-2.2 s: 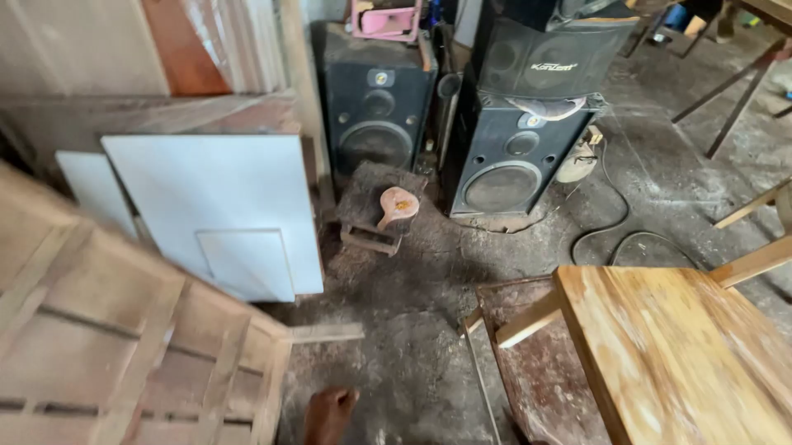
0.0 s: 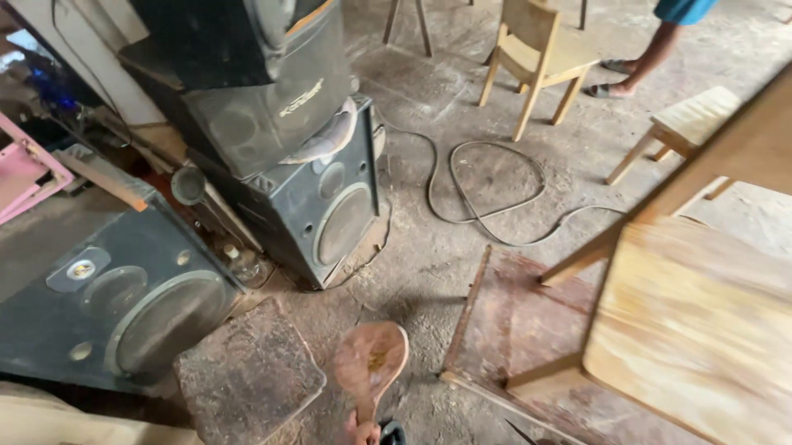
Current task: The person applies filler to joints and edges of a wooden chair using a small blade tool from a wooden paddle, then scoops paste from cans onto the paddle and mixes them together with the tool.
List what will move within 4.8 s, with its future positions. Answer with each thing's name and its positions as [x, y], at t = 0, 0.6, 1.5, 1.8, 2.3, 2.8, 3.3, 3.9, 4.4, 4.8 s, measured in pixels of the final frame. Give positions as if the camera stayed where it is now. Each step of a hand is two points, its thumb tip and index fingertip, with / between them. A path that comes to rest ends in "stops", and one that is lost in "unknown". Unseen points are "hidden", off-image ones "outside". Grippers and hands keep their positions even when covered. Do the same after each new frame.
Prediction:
round wooden paddle with filler: [370, 362] outside outside outside outside outside outside outside outside outside
small metal blade tool: [520, 433] outside outside outside outside outside outside outside outside outside
left hand: [379, 397]/[376, 402] outside outside outside outside outside outside outside outside outside
right hand: outside/[547, 435] outside outside outside outside outside outside outside outside outside

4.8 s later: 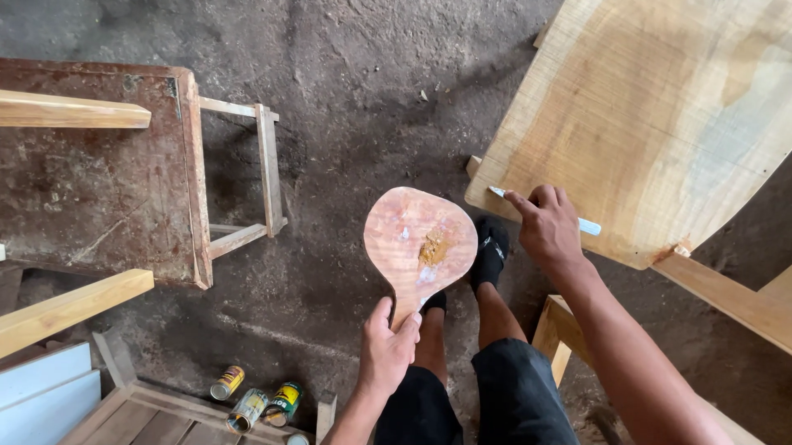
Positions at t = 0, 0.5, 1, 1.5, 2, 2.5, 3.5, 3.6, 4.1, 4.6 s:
round wooden paddle with filler: [420, 245] [411, 243] [415, 244] [420, 248] [416, 257] [418, 256] [436, 228] [458, 220] [478, 70] [452, 67]
small metal blade tool: [544, 209] [534, 213] [508, 212] [517, 210] [542, 203] [538, 209] [580, 220] [595, 217] outside [735, 257]
pale unfinished wooden chair: [674, 133] [674, 133] [674, 133] [674, 133] [674, 133] [674, 133] [674, 133] [674, 133] [674, 133] [593, 145]
left hand: [418, 312]/[412, 316] [409, 313]/[403, 316] [410, 313]/[404, 319] [414, 316]/[409, 320] [409, 323]/[403, 329] [412, 323]/[407, 327] [432, 296]/[436, 293] [450, 294]/[451, 284] [501, 149]/[482, 149] [485, 138]/[473, 128]
right hand: [530, 210]/[509, 193] [531, 218]/[514, 199] [515, 221]/[503, 203] [519, 221]/[506, 198] [530, 210]/[502, 193] [524, 207]/[509, 193] [583, 226]/[581, 216] [602, 222]/[601, 212] outside unknown

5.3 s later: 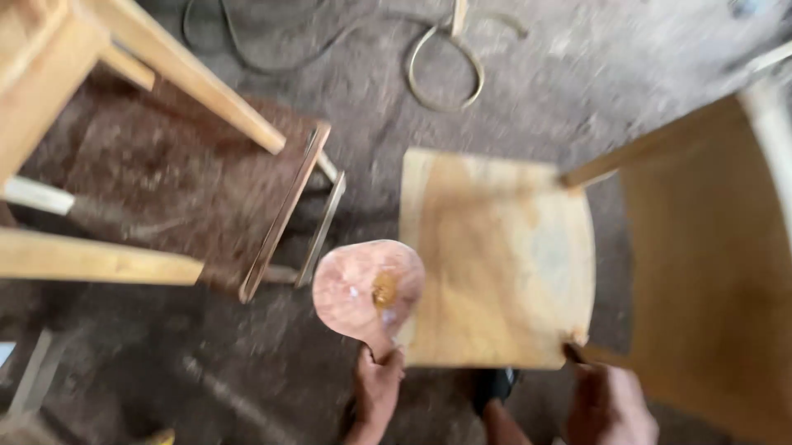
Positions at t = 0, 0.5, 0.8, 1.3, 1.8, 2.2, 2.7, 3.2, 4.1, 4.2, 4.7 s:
round wooden paddle with filler: [369, 292] outside [386, 405] [413, 359] [388, 357] [423, 370] [416, 329] [428, 323] [433, 316] [438, 312] [468, 314]
small metal blade tool: [577, 357] outside outside [536, 433] [506, 392] [507, 396] [506, 383] stops
left hand: [400, 350]/[389, 350] outside outside [426, 416]/[418, 403] [416, 406]/[405, 396] [424, 420]/[415, 410] [426, 371]/[416, 360] [428, 368]/[420, 356] [436, 358]/[427, 352] [444, 356]/[433, 351] [455, 354]/[444, 347]
right hand: [585, 364]/[585, 364] outside outside [532, 440]/[537, 436] [510, 398]/[512, 393] [514, 405]/[510, 396] [501, 383]/[491, 373] [513, 388]/[495, 377] [501, 380]/[487, 370] [507, 383]/[490, 372] [498, 380]/[485, 368]

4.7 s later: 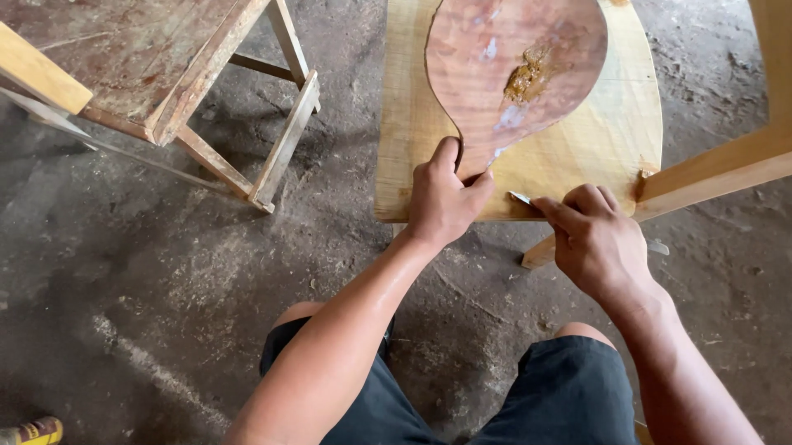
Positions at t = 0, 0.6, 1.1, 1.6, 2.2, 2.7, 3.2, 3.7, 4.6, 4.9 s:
round wooden paddle with filler: [512, 72] [511, 72] [517, 79] [522, 77] [515, 73] [513, 73] [522, 72] [523, 71] [547, 67] [557, 80]
small metal blade tool: [582, 220] [586, 229] [587, 225] [593, 210] [587, 210] [576, 219] [595, 182] [574, 170] [700, 246] [687, 236]
left hand: [487, 168]/[468, 160] [486, 171]/[469, 163] [488, 175]/[470, 165] [489, 175]/[472, 164] [486, 171]/[468, 161] [485, 172]/[469, 163] [488, 175]/[473, 164] [489, 178]/[473, 169] [513, 176]/[499, 166] [512, 179]/[498, 169]
right hand: [556, 218]/[534, 203] [565, 232]/[538, 214] [562, 222]/[540, 208] [572, 220]/[539, 204] [564, 208]/[542, 199] [575, 221]/[544, 207] [592, 192]/[579, 177] [583, 181]/[570, 161] [675, 248]/[642, 217] [668, 239]/[634, 207]

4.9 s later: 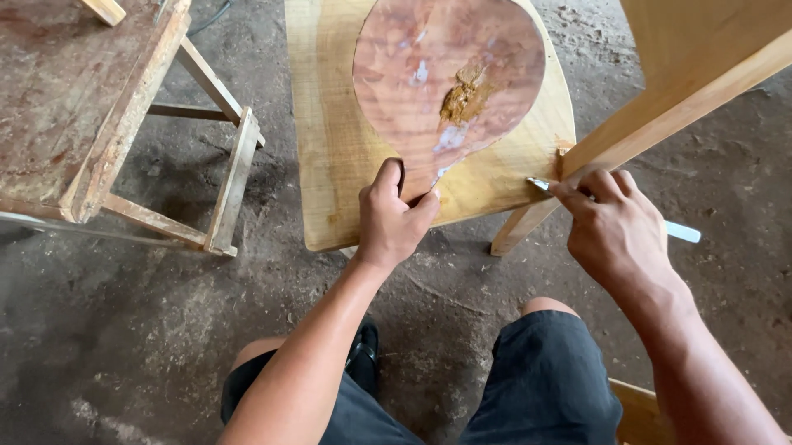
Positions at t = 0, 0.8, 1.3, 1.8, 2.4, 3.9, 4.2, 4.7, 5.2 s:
round wooden paddle with filler: [445, 84] [442, 86] [435, 82] [447, 81] [417, 67] [401, 43] [492, 22] [500, 26] [507, 26]
small metal blade tool: [606, 206] [600, 214] [583, 216] [575, 207] [668, 142] [571, 62] [577, 62] [573, 50] [577, 57]
left hand: [429, 186]/[414, 180] [430, 184]/[413, 179] [427, 182]/[412, 171] [430, 183]/[414, 176] [425, 179]/[407, 175] [424, 167]/[407, 167] [507, 142]/[489, 143] [515, 136]/[490, 141] [518, 136]/[493, 138]
right hand: [590, 213]/[555, 188] [581, 222]/[555, 193] [573, 204]/[552, 187] [567, 214]/[559, 195] [659, 186]/[646, 163] [592, 61]/[572, 70] [602, 60]/[580, 63] [592, 40]/[579, 49] [597, 50]/[586, 58]

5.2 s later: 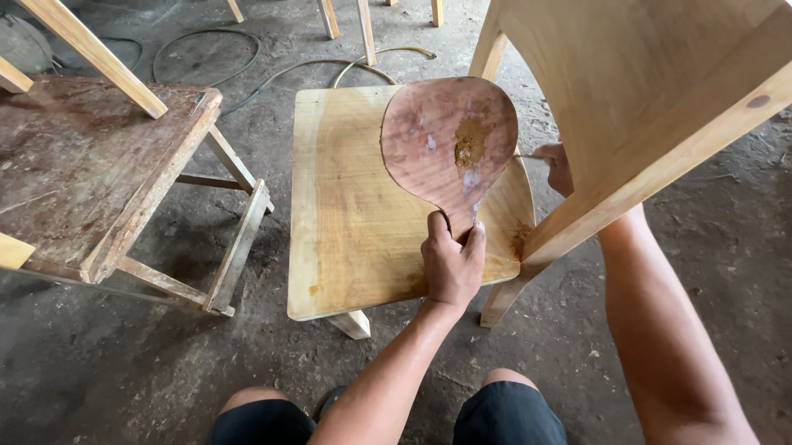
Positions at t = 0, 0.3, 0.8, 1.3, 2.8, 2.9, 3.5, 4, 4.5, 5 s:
round wooden paddle with filler: [450, 146] [453, 145] [450, 166] [390, 383] [428, 378] [429, 387] stops
small metal blade tool: [535, 156] [543, 163] [533, 326] [493, 347] [437, 366] [444, 352] [522, 307] [582, 238] [568, 217] [468, 227]
pale unfinished wooden chair: [448, 192] [448, 192] [448, 192] [448, 192] [448, 192] [448, 192] [447, 193] [451, 173] [445, 132] [440, 120]
left hand: [478, 223]/[458, 223] [479, 223]/[459, 223] [463, 252]/[445, 244] outside/[413, 443] [412, 381]/[389, 380] [390, 359]/[355, 344] [369, 311]/[348, 294] [362, 300]/[339, 283] [333, 94]/[299, 62] [329, 79]/[302, 70]
right hand: [551, 151]/[543, 157] [567, 159]/[560, 156] [540, 335]/[538, 323] [495, 355]/[492, 341] [447, 367]/[442, 354] [456, 361]/[450, 347] [545, 273]/[538, 273] [591, 237]/[573, 244] [587, 202]/[580, 206] [472, 237]/[468, 221]

